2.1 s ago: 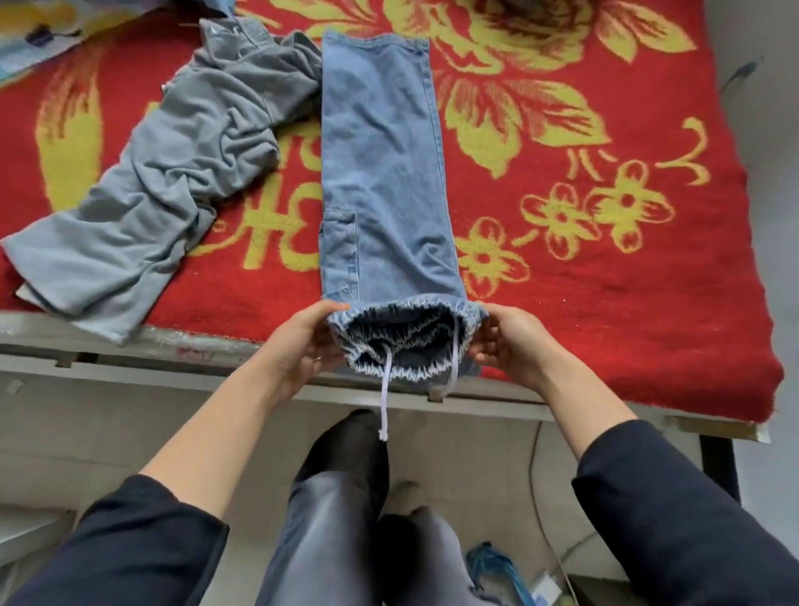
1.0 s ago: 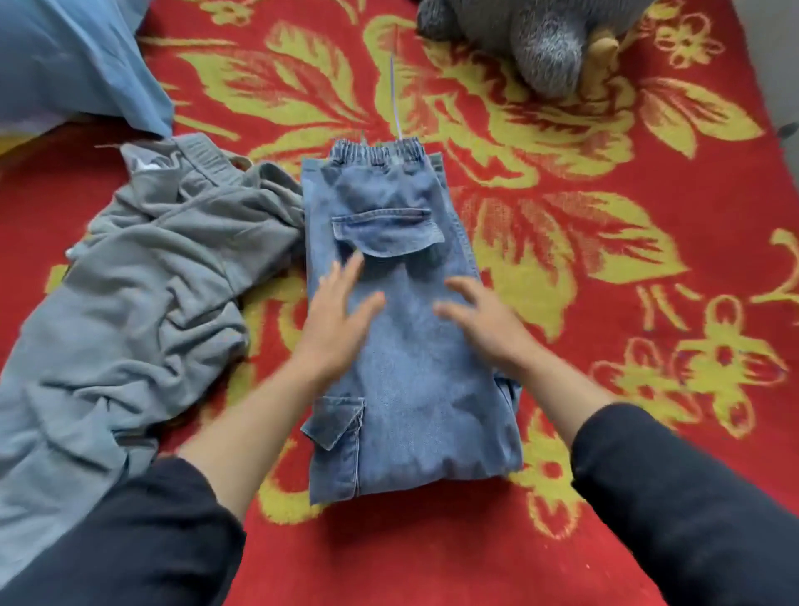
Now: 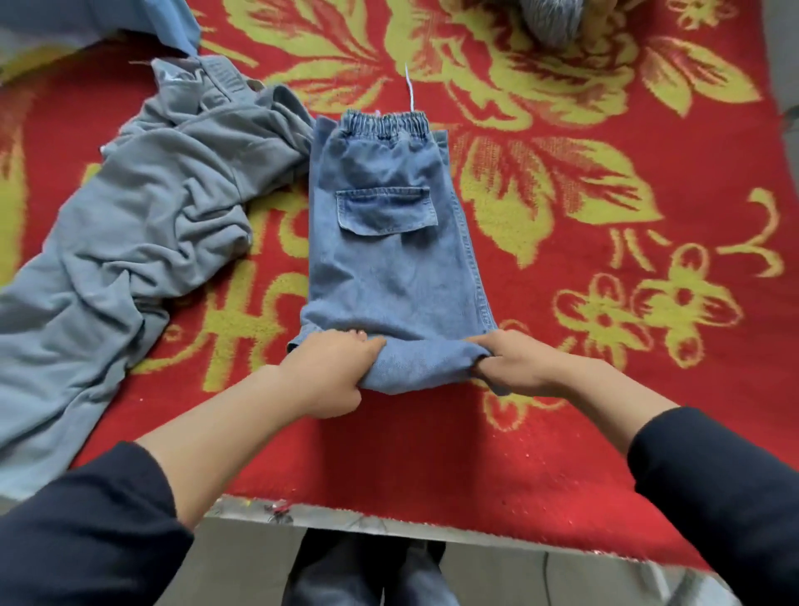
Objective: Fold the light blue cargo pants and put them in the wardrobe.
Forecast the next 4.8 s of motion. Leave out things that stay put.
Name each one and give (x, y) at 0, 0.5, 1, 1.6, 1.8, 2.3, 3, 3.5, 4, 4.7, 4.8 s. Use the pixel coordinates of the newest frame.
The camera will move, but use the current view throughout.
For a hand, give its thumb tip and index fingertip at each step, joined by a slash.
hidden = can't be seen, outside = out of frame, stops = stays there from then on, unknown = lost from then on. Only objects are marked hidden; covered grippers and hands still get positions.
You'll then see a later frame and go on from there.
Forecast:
light blue cargo pants: (393, 262) (413, 400) (400, 360) (399, 379) (398, 400) (375, 558) outside outside outside outside outside
left hand: (346, 377)/(380, 343) (327, 420)/(339, 412) (380, 299)/(372, 264) (369, 328)/(364, 296) (372, 360)/(361, 315) outside/(334, 546) outside unknown
right hand: (485, 363)/(469, 376) (499, 405)/(502, 391) (426, 286)/(420, 259) (420, 327)/(418, 297) (424, 338)/(424, 308) (441, 553)/(431, 537) outside outside outside outside outside

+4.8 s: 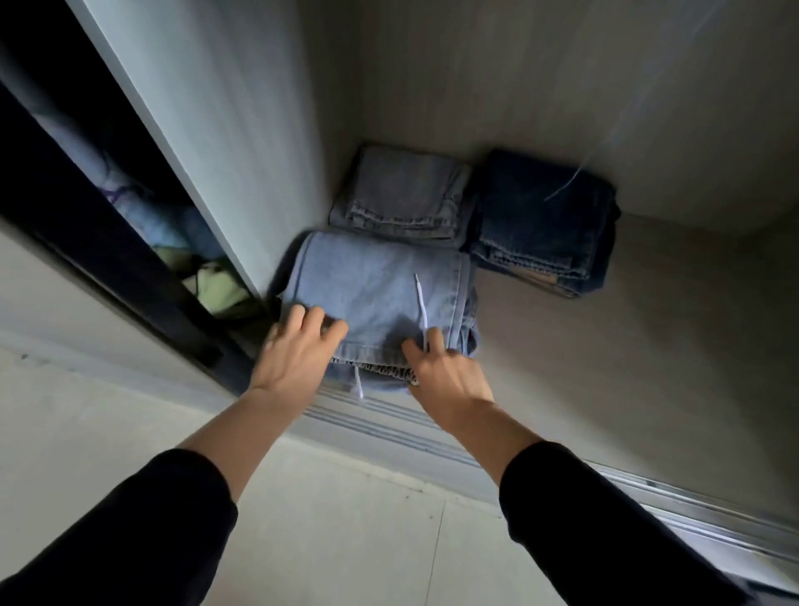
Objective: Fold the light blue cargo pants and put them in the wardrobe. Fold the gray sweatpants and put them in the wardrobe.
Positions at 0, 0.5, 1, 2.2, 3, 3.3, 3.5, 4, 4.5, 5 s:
light blue cargo pants: (378, 302) (378, 274) hidden hidden hidden hidden hidden hidden hidden hidden
left hand: (309, 354)/(326, 343) (325, 345)/(341, 312) unknown
right hand: (419, 378)/(411, 343) (434, 361)/(442, 319) unknown

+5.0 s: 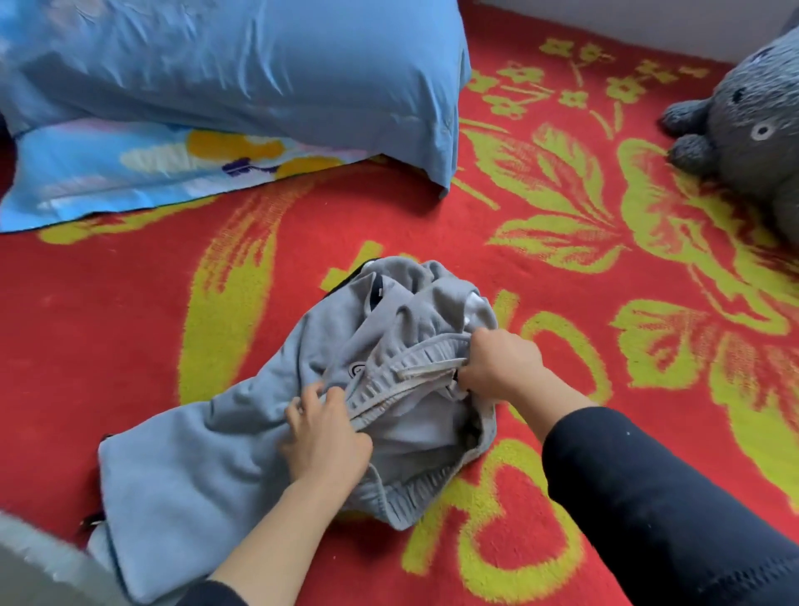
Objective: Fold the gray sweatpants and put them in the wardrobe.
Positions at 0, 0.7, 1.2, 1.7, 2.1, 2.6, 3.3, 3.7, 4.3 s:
gray sweatpants: (318, 412) (414, 386) hidden hidden hidden hidden (579, 430) (517, 525) (535, 455)
left hand: (345, 431)/(341, 397) (158, 21)/(264, 69) unknown
right hand: (469, 369)/(479, 360) outside unknown

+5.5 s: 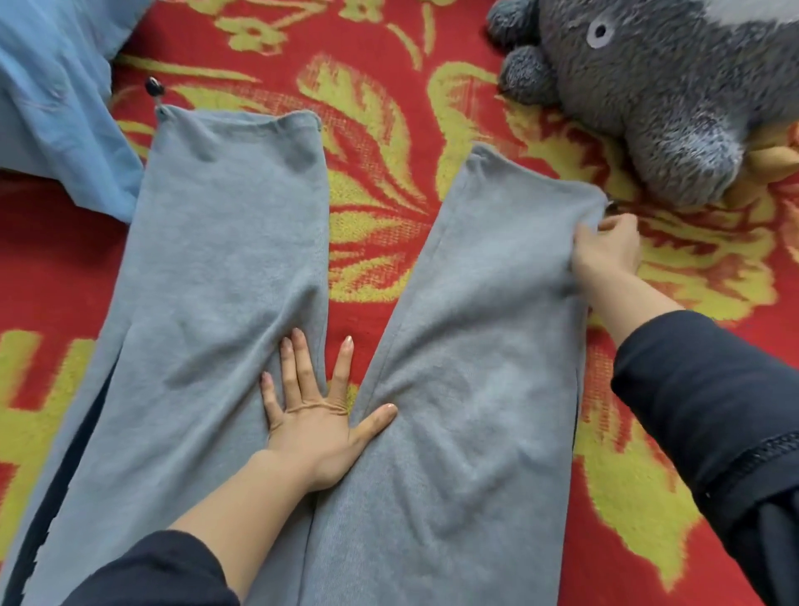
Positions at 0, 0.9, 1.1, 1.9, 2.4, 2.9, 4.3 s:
gray sweatpants: (350, 419) outside outside outside outside (211, 505) (186, 472)
left hand: (395, 406)/(343, 332) outside outside outside outside (122, 489)/(112, 472) (32, 477)/(21, 474)
right hand: (589, 220)/(597, 224) (513, 592)/(570, 532) outside/(567, 578) outside/(105, 563) outside/(144, 544) (287, 321)/(294, 331) (108, 261)/(139, 248)

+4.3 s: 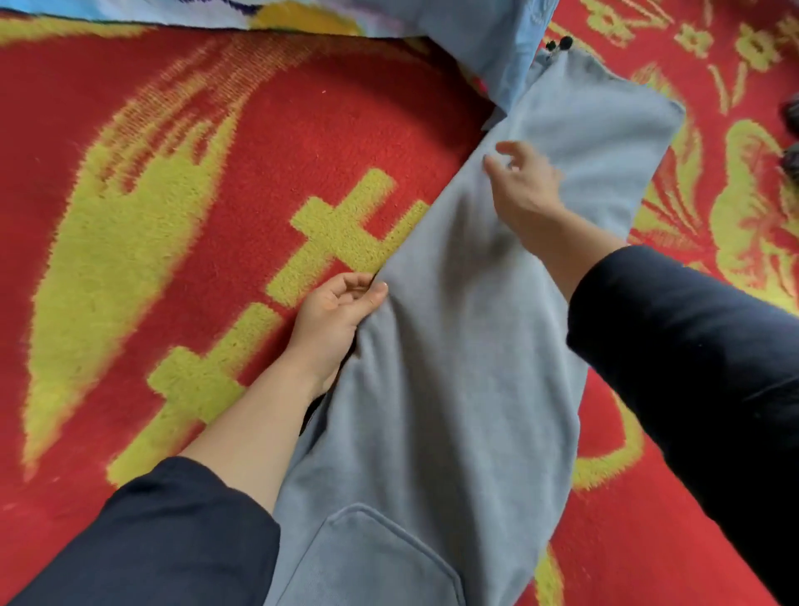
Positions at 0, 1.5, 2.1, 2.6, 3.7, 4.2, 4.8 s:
gray sweatpants: (474, 344) outside outside (524, 511) (497, 412) outside outside
left hand: (387, 288)/(384, 282) outside outside (518, 261)/(535, 275) (356, 538)/(407, 479) outside outside
right hand: (490, 153)/(495, 153) outside outside (669, 420)/(655, 412) outside/(490, 528) outside outside

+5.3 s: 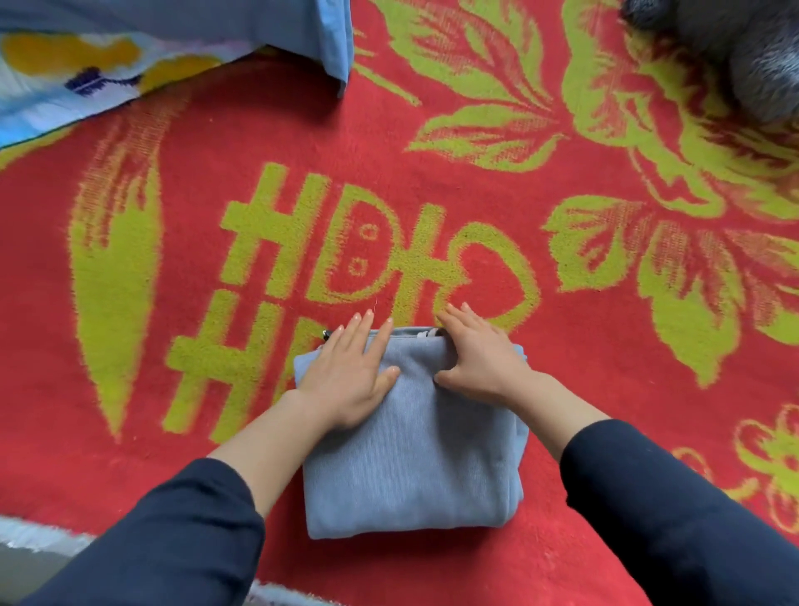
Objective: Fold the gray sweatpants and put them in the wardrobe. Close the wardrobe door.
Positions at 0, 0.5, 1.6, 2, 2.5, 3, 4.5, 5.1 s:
gray sweatpants: (412, 437) (397, 483) hidden hidden outside outside hidden hidden
left hand: (395, 365)/(389, 315) (369, 422)/(364, 380) unknown
right hand: (437, 375)/(436, 306) (436, 407)/(435, 385) unknown

